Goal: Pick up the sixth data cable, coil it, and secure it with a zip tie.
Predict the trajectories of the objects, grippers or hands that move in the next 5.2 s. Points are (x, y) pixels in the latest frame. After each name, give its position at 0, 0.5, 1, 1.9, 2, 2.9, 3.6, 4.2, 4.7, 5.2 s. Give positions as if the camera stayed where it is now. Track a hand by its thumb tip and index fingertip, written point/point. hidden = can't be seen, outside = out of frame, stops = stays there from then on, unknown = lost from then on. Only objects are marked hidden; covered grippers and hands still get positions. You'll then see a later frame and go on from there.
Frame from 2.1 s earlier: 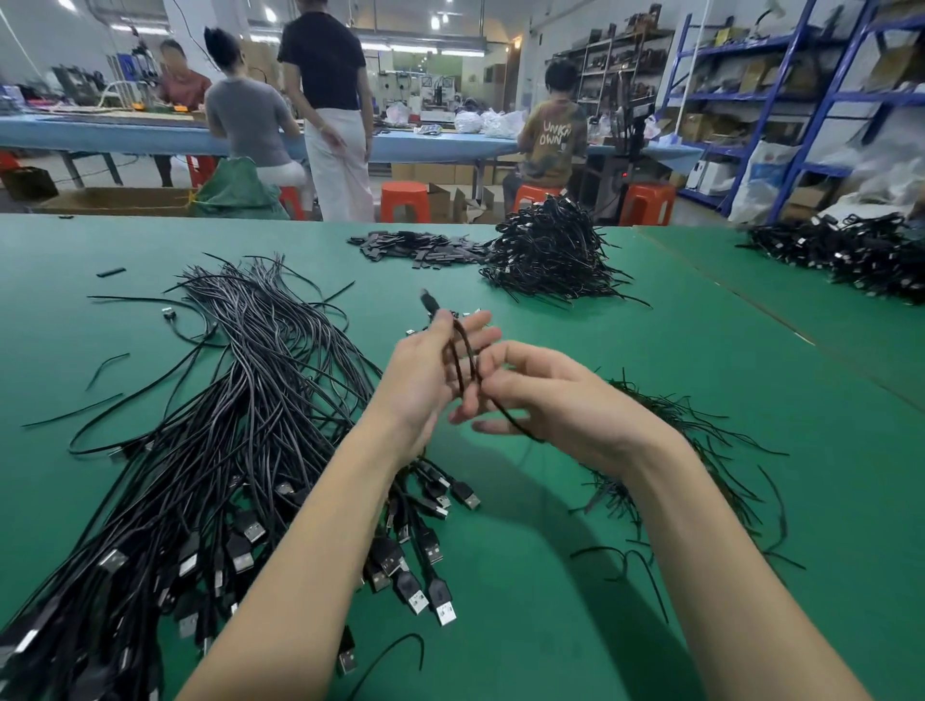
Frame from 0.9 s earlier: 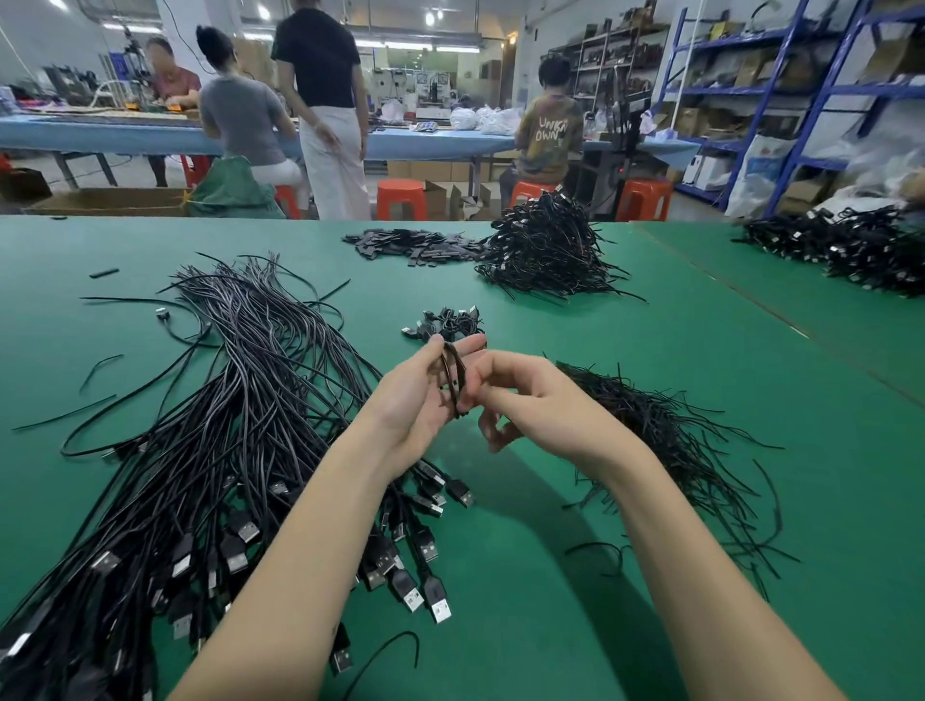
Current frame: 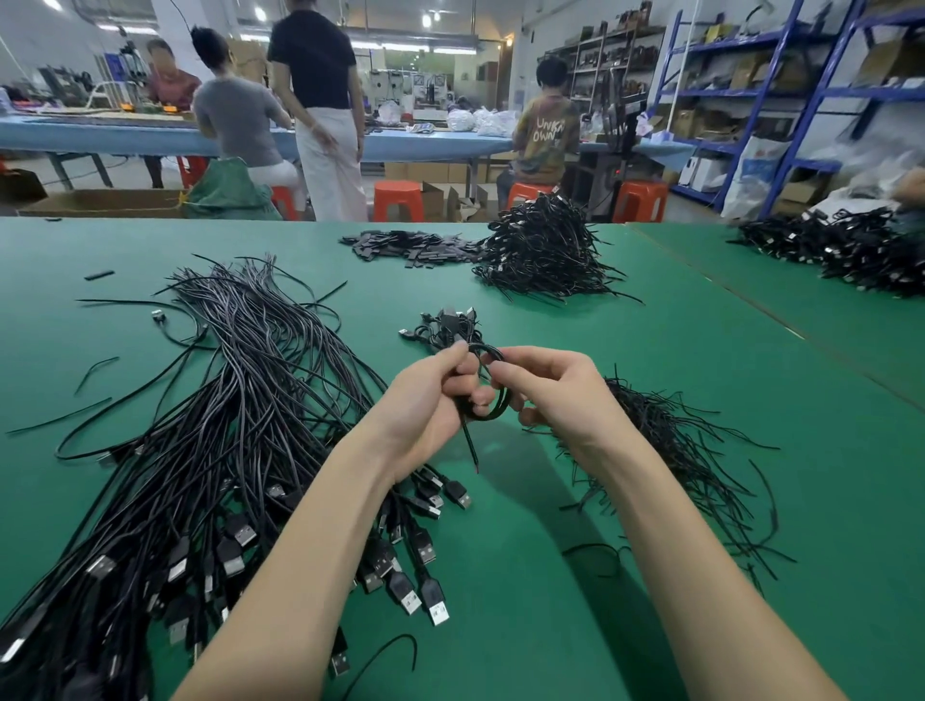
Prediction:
black USB data cable: (488, 382) (483, 355) (499, 355) (480, 362) (478, 361) (476, 362) (493, 362) (486, 368) (516, 395) (481, 399)
short black twist tie: hidden hidden hidden hidden hidden (515, 365) (485, 375) (482, 388) (495, 376) (500, 379)
left hand: (463, 340)/(461, 369) (483, 364)/(502, 371) (483, 396)/(506, 387) (471, 381)/(466, 382) (470, 380)/(464, 381) (467, 383)/(461, 384) (484, 373)/(481, 387) (467, 370)/(466, 386) (509, 390)/(492, 404) (504, 395)/(492, 399)
right hand: (493, 371)/(489, 364) (498, 351)/(488, 347) (481, 361)/(480, 368) (557, 426)/(550, 427) (563, 420)/(554, 421) (524, 381)/(527, 379) (497, 381)/(483, 366) (491, 389)/(515, 364) (522, 405)/(535, 381) (507, 381)/(528, 362)

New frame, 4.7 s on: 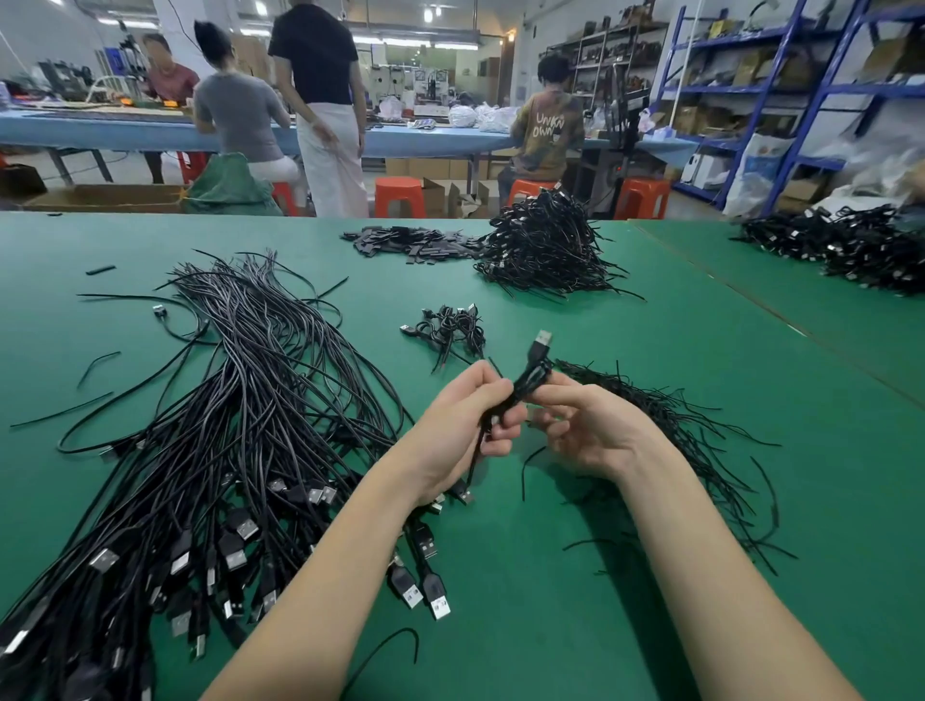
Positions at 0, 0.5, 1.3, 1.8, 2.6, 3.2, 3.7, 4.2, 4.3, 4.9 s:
black USB data cable: (517, 390) (483, 395) (479, 380) (493, 371) (472, 359) (474, 360) (471, 358) (464, 368) (463, 368) (456, 373)
short black twist tie: (497, 371) (502, 375) (495, 368) (503, 353) (485, 364) (482, 364) (482, 361) (477, 367) stops
left hand: (510, 386)/(494, 399) (506, 391)/(494, 394) (494, 376)/(495, 366) (493, 356)/(497, 356) (476, 353)/(467, 344) (479, 358)/(471, 345) (475, 354)/(469, 343) (468, 357)/(462, 349) (470, 357)/(464, 349) (460, 360)/(456, 353)
right hand: (524, 401)/(537, 377) (509, 377)/(530, 358) (497, 360)/(503, 371) (507, 351)/(511, 353) (483, 378)/(485, 355) (478, 372)/(478, 371) stops

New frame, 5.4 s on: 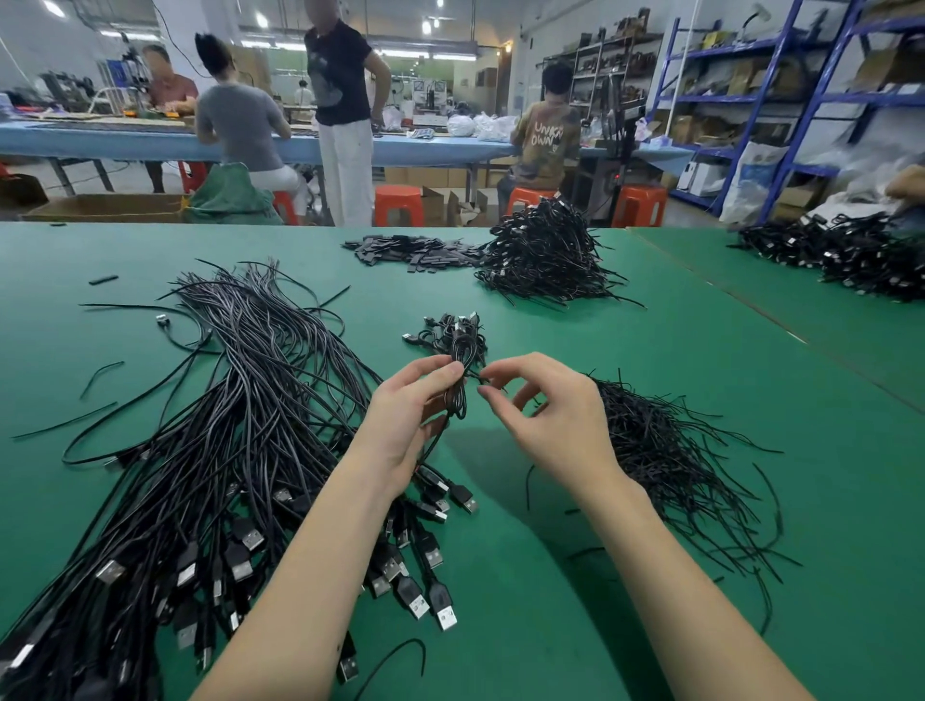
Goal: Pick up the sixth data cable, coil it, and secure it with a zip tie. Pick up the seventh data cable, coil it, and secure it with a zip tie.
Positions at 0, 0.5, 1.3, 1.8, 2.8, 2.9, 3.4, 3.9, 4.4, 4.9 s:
black USB data cable: (460, 382) (463, 388) (457, 341) (474, 339) (461, 342) (461, 342) hidden hidden hidden hidden
black USB data cable: hidden hidden hidden hidden (482, 422) (494, 405) (489, 373) (452, 388) (512, 420) (502, 415)
left hand: (463, 370)/(459, 362) (468, 377)/(466, 371) (450, 337)/(439, 330) (473, 327)/(462, 322) (475, 401)/(469, 440) (492, 408)/(485, 451) (484, 326)/(499, 353) (425, 314)/(431, 321) (418, 318)/(422, 317) (456, 317)/(470, 344)
right hand: (482, 389)/(483, 378) (488, 387)/(490, 386) (515, 445)/(535, 467) (490, 451)/(520, 465) (483, 434)/(473, 427) (497, 411)/(487, 405) (481, 457)/(459, 449) (456, 440)/(438, 410) (512, 421)/(482, 424) (513, 411)/(515, 415)

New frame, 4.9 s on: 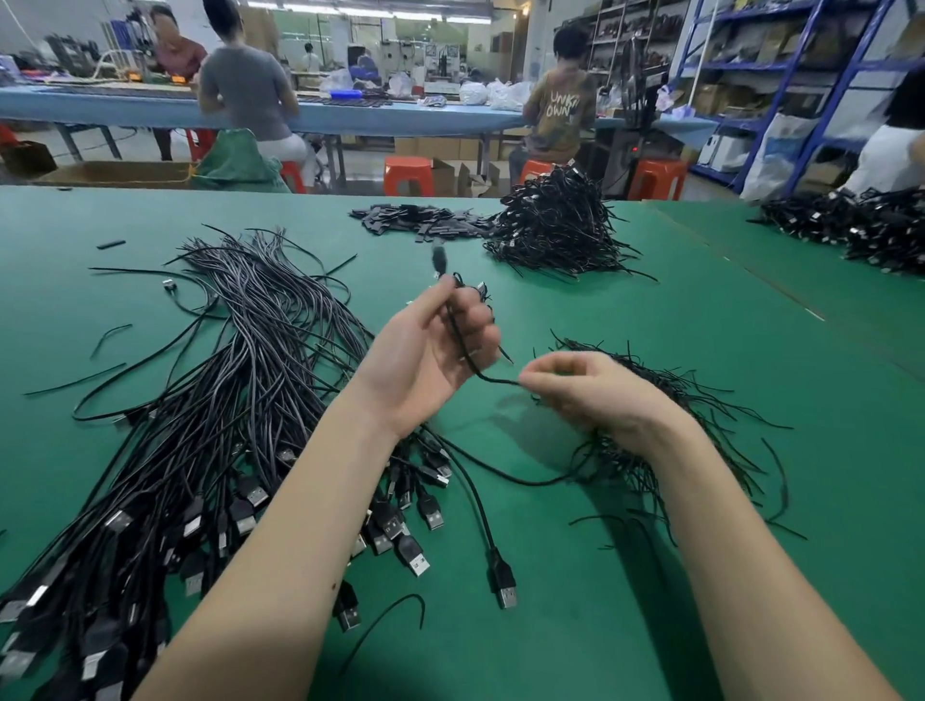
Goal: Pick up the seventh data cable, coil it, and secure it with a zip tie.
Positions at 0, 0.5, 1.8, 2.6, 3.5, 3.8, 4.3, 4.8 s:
black USB data cable: (506, 382) (540, 350) (485, 341) (508, 364) (478, 332) (482, 315) (468, 285) (469, 315)
long black USB cable: (465, 480) (465, 480) (465, 480) (505, 409) (473, 522) (434, 527) (500, 506) (527, 509)
left hand: (461, 279)/(474, 305) (498, 316)/(537, 349) (463, 297)/(512, 311) (505, 329)/(534, 372) (447, 290)/(453, 315) (450, 273)/(451, 299) (424, 236)/(422, 262) (435, 276)/(439, 297)
right hand: (518, 379)/(520, 383) (517, 316)/(516, 316) (508, 352)/(507, 346) (519, 321)/(516, 320) (468, 410)/(478, 407) (463, 447)/(463, 451) (478, 462)/(460, 446) (492, 429)/(466, 421)

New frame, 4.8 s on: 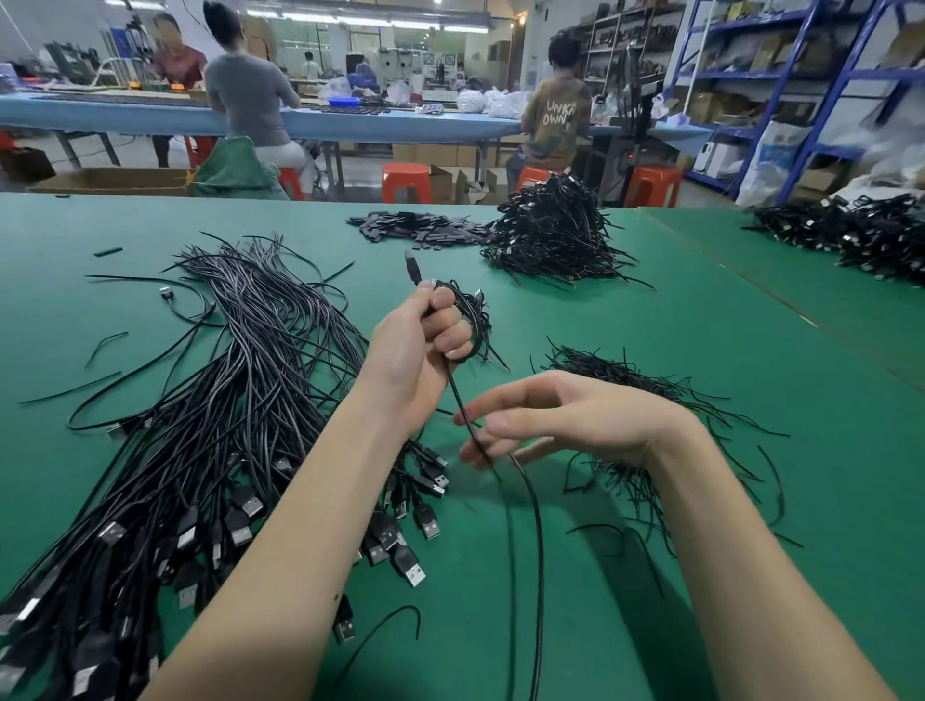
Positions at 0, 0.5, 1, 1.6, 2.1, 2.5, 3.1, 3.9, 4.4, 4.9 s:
black USB data cable: (465, 324) (484, 326) (499, 351) (502, 334) (548, 363) (521, 362) (475, 333) (505, 371) (504, 364) (495, 358)
short black twist tie: hidden hidden hidden hidden hidden hidden (543, 403) (493, 320) (497, 342) (505, 352)
left hand: (431, 285)/(435, 307) (447, 285)/(455, 318) (480, 303)/(488, 343) (503, 336)/(515, 348) (538, 355)/(545, 357) (510, 343)/(506, 353) (468, 338)/(465, 344) (506, 346)/(504, 358) (499, 350)/(491, 355) (483, 345)/(485, 352)
right hand: (488, 438)/(462, 430) (466, 384)/(463, 388) (512, 340)/(513, 341) (513, 333)/(508, 323) (523, 322)/(530, 339) (529, 342)/(537, 336) (561, 395)/(544, 396) (514, 325)/(506, 307) (512, 336)/(502, 327) (511, 346)/(510, 333)

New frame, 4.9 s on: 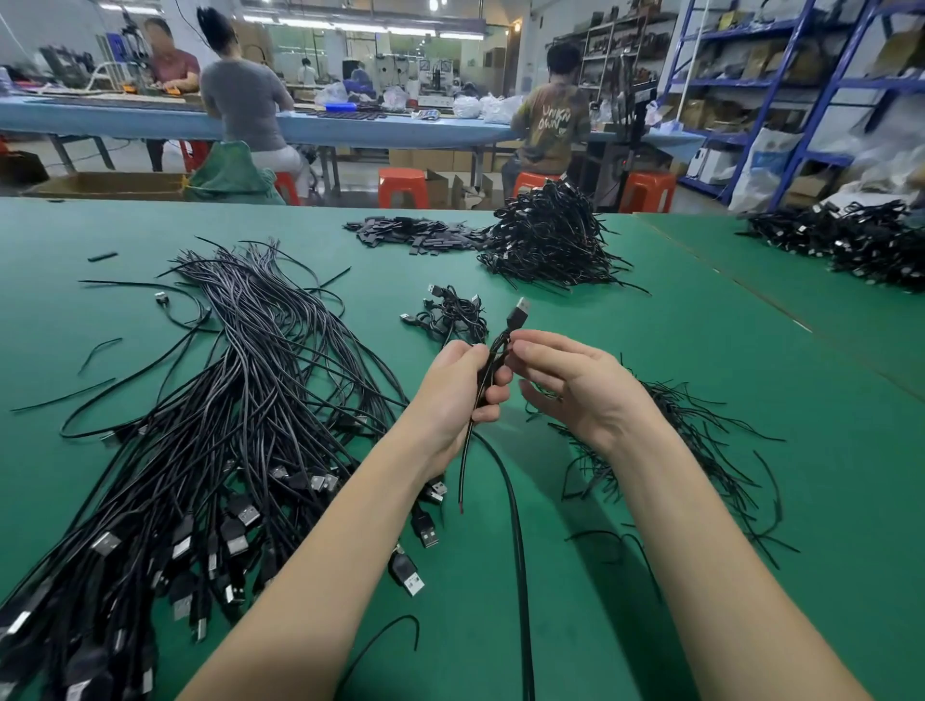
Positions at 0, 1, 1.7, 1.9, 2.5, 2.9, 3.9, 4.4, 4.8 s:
black USB data cable: (493, 364) (556, 431) (486, 371) (493, 378) (510, 362) (508, 358) (499, 347) (475, 360) (474, 356)
short black twist tie: (503, 358) (557, 412) (502, 361) (510, 361) (528, 341) (514, 344) (507, 349) (488, 357) (485, 354)
left hand: (481, 351)/(483, 358) (555, 420)/(541, 422) (507, 367)/(494, 365) (508, 378)/(509, 368) (509, 332)/(522, 346) (509, 348)/(503, 338) (512, 350)/(493, 326) (495, 351)/(483, 344) (490, 350)/(477, 343)
right hand: (510, 352)/(508, 339) (561, 421)/(556, 386) (510, 364)/(526, 351) (519, 374)/(522, 360) (539, 341)/(532, 339) (519, 344)/(518, 340) (501, 357)/(506, 355) (493, 362)/(493, 357) (487, 357)/(490, 350)

